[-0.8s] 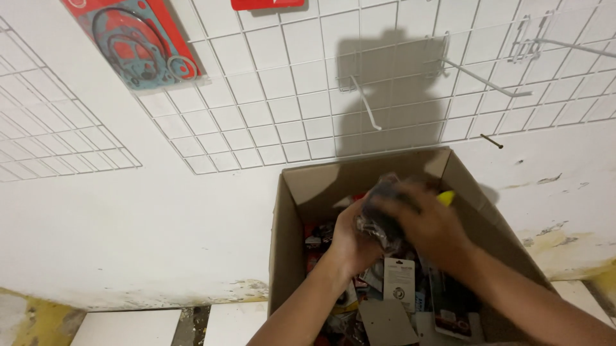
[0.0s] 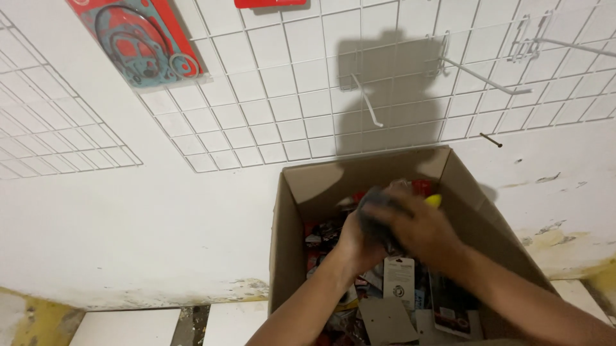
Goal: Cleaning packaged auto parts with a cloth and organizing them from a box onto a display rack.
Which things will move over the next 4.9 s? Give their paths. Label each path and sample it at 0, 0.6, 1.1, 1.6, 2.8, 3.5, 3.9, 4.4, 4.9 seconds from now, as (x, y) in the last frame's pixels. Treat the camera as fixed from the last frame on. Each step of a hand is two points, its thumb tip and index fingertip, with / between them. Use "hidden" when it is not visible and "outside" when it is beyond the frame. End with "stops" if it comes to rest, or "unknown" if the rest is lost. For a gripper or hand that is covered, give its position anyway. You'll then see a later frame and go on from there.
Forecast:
gray and yellow cleaning cloth: (383, 213) (413, 184) (389, 216) (391, 234) (401, 181) (395, 203) (406, 194) (384, 207) (394, 195)
red and clear plastic packet of small parts: (387, 231) (388, 215) (368, 198) (362, 196) (382, 212) (359, 199) (370, 204) (360, 206) (364, 211)
left hand: (382, 187)/(397, 188) (376, 182)/(392, 180) (354, 178)/(376, 180) (347, 188)/(356, 176) (362, 189)/(375, 180) (317, 180)/(345, 166) (336, 187)/(363, 190) (351, 186)/(362, 182) (358, 205)/(349, 193)
right hand: (380, 220)/(368, 208) (411, 189)/(396, 177) (389, 213)/(378, 203) (379, 213)/(372, 197) (412, 193)/(390, 180) (405, 210)/(387, 197) (417, 199)/(396, 190) (395, 197)/(373, 184) (396, 213)/(388, 178)

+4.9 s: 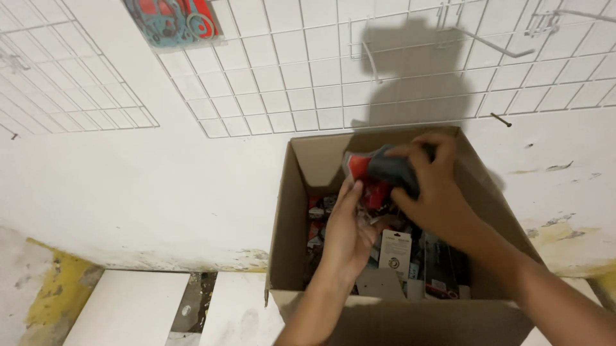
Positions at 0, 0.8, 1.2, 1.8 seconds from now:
gray and yellow cleaning cloth: (397, 171) (380, 195) (386, 198) (381, 202)
red and clear plastic packet of small parts: (366, 185) (355, 205) (356, 204) (356, 194)
left hand: (359, 177)/(353, 168) (355, 239)/(352, 200) (354, 235)/(358, 199) (353, 228)/(358, 197)
right hand: (397, 189)/(391, 153) (392, 232)/(386, 176) (396, 237)/(392, 181) (389, 237)/(372, 205)

